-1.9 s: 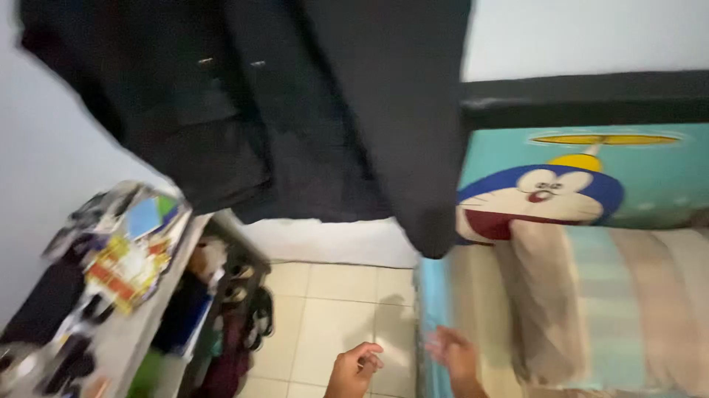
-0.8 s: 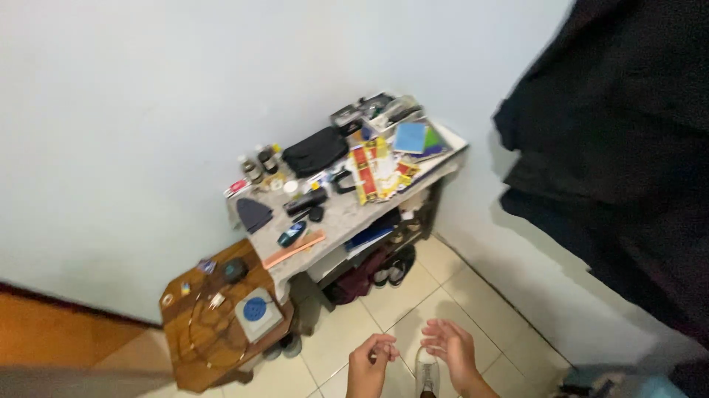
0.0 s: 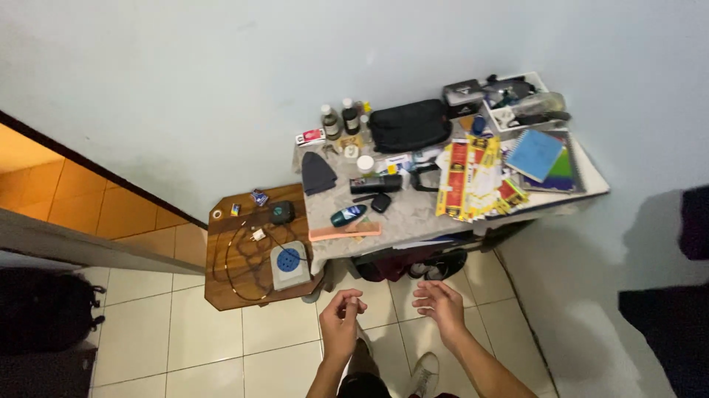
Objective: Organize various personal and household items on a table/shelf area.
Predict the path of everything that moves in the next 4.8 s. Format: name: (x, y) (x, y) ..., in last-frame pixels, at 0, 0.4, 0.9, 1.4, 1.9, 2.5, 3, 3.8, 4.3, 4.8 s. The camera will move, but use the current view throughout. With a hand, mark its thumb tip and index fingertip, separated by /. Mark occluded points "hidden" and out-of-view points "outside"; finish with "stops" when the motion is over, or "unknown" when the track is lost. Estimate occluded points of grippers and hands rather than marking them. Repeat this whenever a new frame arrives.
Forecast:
dark teal roll-on deodorant: (348, 214) (348, 214) (332, 224) (325, 212) (330, 206) (330, 206) (330, 206) hidden hidden hidden
stack of spiral notebooks with blue cover: (544, 159) (544, 159) (544, 159) (544, 159) (544, 159) (544, 159) (544, 159) (544, 159) (544, 159) (517, 156)
left hand: (354, 297)/(360, 295) (315, 266)/(321, 265) (288, 250)/(295, 246) (285, 252)/(293, 255) (312, 249)/(312, 228) (380, 231)/(385, 228) (430, 201)/(436, 204) (449, 176)/(455, 178) (481, 174)/(474, 157) (484, 177)/(471, 170)
right hand: (429, 284)/(419, 287) (379, 264)/(377, 264) (328, 232)/(324, 212) (323, 221)/(325, 206) (355, 221)/(367, 205) (481, 195)/(505, 190) (495, 186)/(523, 181) (511, 181)/(540, 178) (486, 184)/(542, 161) (499, 183)/(548, 156)

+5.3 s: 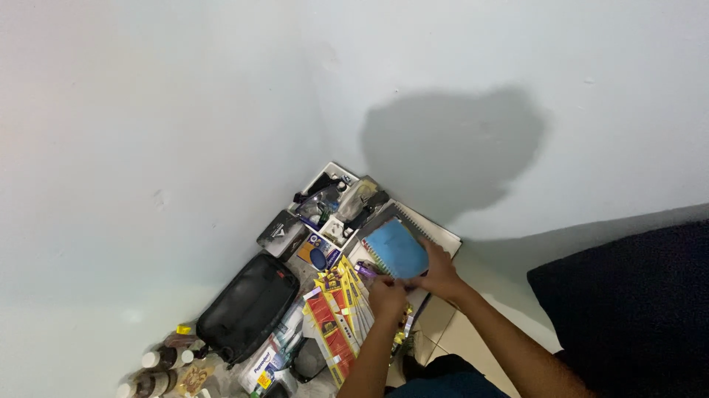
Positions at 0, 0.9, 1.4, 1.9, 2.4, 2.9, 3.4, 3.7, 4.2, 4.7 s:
stack of spiral notebooks with blue cover: (397, 249) (400, 240) (406, 232) (408, 224) (412, 224) (413, 220) (418, 220) (413, 220) (413, 223) (416, 227)
left hand: (399, 280)/(389, 281) (396, 265)/(384, 264) (403, 247)/(391, 249) (407, 244)/(401, 247) (394, 228)/(383, 223) (394, 225)/(368, 208) (401, 230)/(380, 209) (400, 237)/(379, 220) (369, 249)/(356, 231) (329, 249)/(321, 235)
right hand: (405, 289)/(421, 238) (433, 250)/(445, 245) (433, 246)/(443, 231) (441, 241)/(449, 223) (440, 244)/(452, 229) (442, 239)/(453, 238) (438, 246)/(448, 241) (433, 235)/(450, 229) (415, 252)/(424, 228) (369, 205)/(369, 197)

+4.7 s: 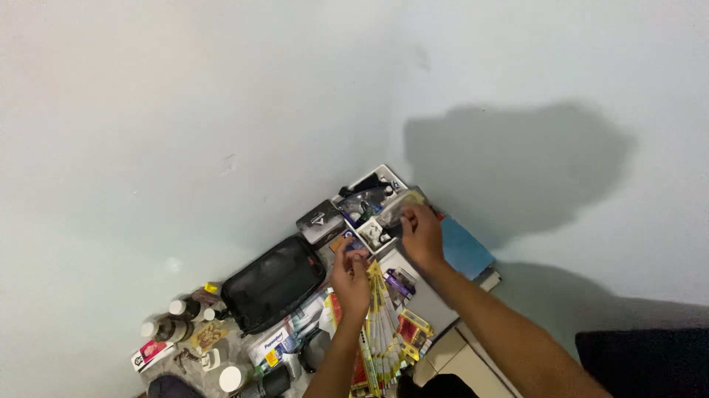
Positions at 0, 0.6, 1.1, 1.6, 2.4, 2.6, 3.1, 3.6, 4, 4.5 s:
clear safety glasses with blue frame: (364, 203) (371, 196) (370, 187) (372, 187) (410, 145) (414, 141) (405, 179) (415, 173) (390, 170) (393, 181)
black strap with clips: (364, 185) (364, 185) (364, 185) (364, 185) (387, 177) (366, 178) (371, 184) (349, 212) (326, 224) (324, 226)
left hand: (357, 253)/(352, 238) (356, 211)/(343, 182) (353, 201)/(345, 179) (346, 198)/(342, 179) (382, 191)/(384, 194) (353, 184)/(364, 179) (363, 190)/(373, 174) (308, 225)/(313, 232) (267, 240)/(279, 253) (262, 243)/(270, 258)
right hand: (404, 219)/(406, 212) (386, 198)/(383, 187) (393, 199)/(388, 190) (403, 194)/(394, 185) (426, 180)/(422, 174) (434, 174)/(430, 170) (435, 196)/(414, 188) (425, 181)/(427, 190) (413, 173)/(410, 172) (417, 175)/(412, 180)

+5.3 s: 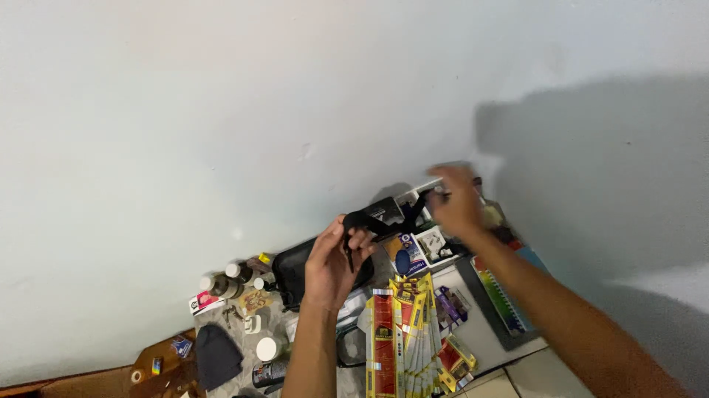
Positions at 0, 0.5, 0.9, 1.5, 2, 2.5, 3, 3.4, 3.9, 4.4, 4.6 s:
black strap with clips: (382, 227) (336, 211) (316, 219) (312, 232) (329, 229) (375, 245) (397, 270) (400, 232) (396, 238) (397, 220) (394, 225)
left hand: (338, 225)/(349, 235) (233, 222)/(254, 239) (196, 242)/(219, 263) (148, 271)/(168, 290) (167, 268)/(186, 290) (271, 228)/(280, 233) (374, 226)/(397, 234) (378, 239)/(388, 220) (388, 240)/(392, 224) (384, 217)/(390, 220) (383, 218)/(393, 217)
right hand: (431, 198)/(427, 175) (400, 204)/(403, 207) (406, 192)/(410, 200) (454, 190)/(465, 203) (478, 186)/(486, 190) (479, 184)/(476, 179) (400, 242)/(389, 233) (424, 247)/(391, 215) (414, 224)/(404, 213) (411, 205)/(398, 206) (406, 201)/(392, 204)

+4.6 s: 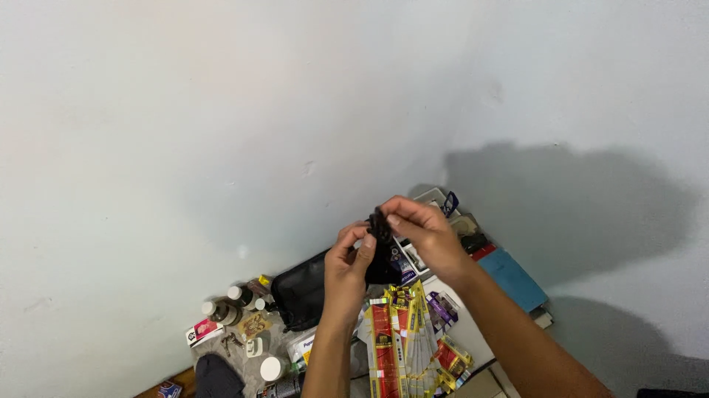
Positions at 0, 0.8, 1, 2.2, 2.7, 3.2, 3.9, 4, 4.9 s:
black strap with clips: (381, 241) (395, 230) (412, 233) (374, 247) (409, 262) (428, 227) (427, 225) (423, 226) (432, 204)
left hand: (371, 236)/(380, 235) (388, 238)/(385, 233) (393, 247)/(405, 262) (381, 240)/(379, 232) (393, 266)/(398, 267) (407, 271)/(412, 253) (411, 285)/(417, 275) (418, 274)/(422, 262) (431, 245)/(426, 227)
right hand: (389, 219)/(377, 223) (390, 223)/(377, 218) (428, 198)/(415, 193) (380, 286)/(380, 258) (421, 248)/(401, 248) (428, 233)/(437, 218) (435, 224)/(424, 219) (434, 226)/(421, 221) (466, 235)/(455, 215)

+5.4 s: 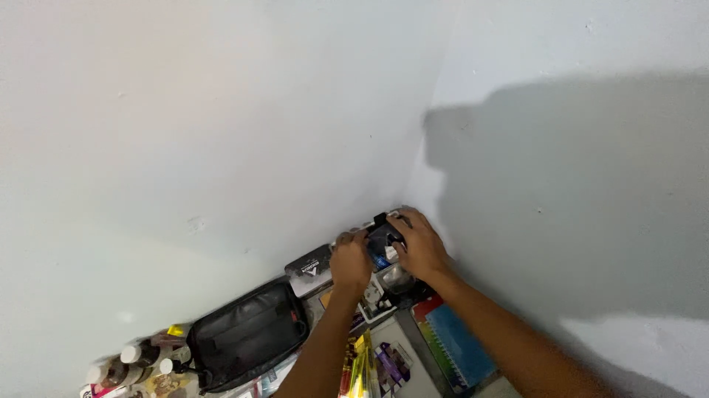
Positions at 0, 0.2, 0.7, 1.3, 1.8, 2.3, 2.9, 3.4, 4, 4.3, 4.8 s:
left hand: (363, 242)/(363, 231) (360, 237)/(360, 230) (367, 246)/(362, 226) (367, 250)/(365, 231) (362, 243)/(370, 231) (354, 248)/(352, 234) (326, 334)/(328, 326) (325, 341)/(331, 335) (328, 349)/(332, 345) stops
right hand: (399, 244)/(391, 214) (399, 241)/(391, 216) (398, 249)/(395, 227) (399, 250)/(382, 223) (402, 236)/(387, 222) (394, 249)/(387, 221) (377, 280)/(374, 275) (371, 267)/(371, 261) (363, 273)/(362, 264) (358, 277)/(352, 261) (361, 268)/(356, 258)

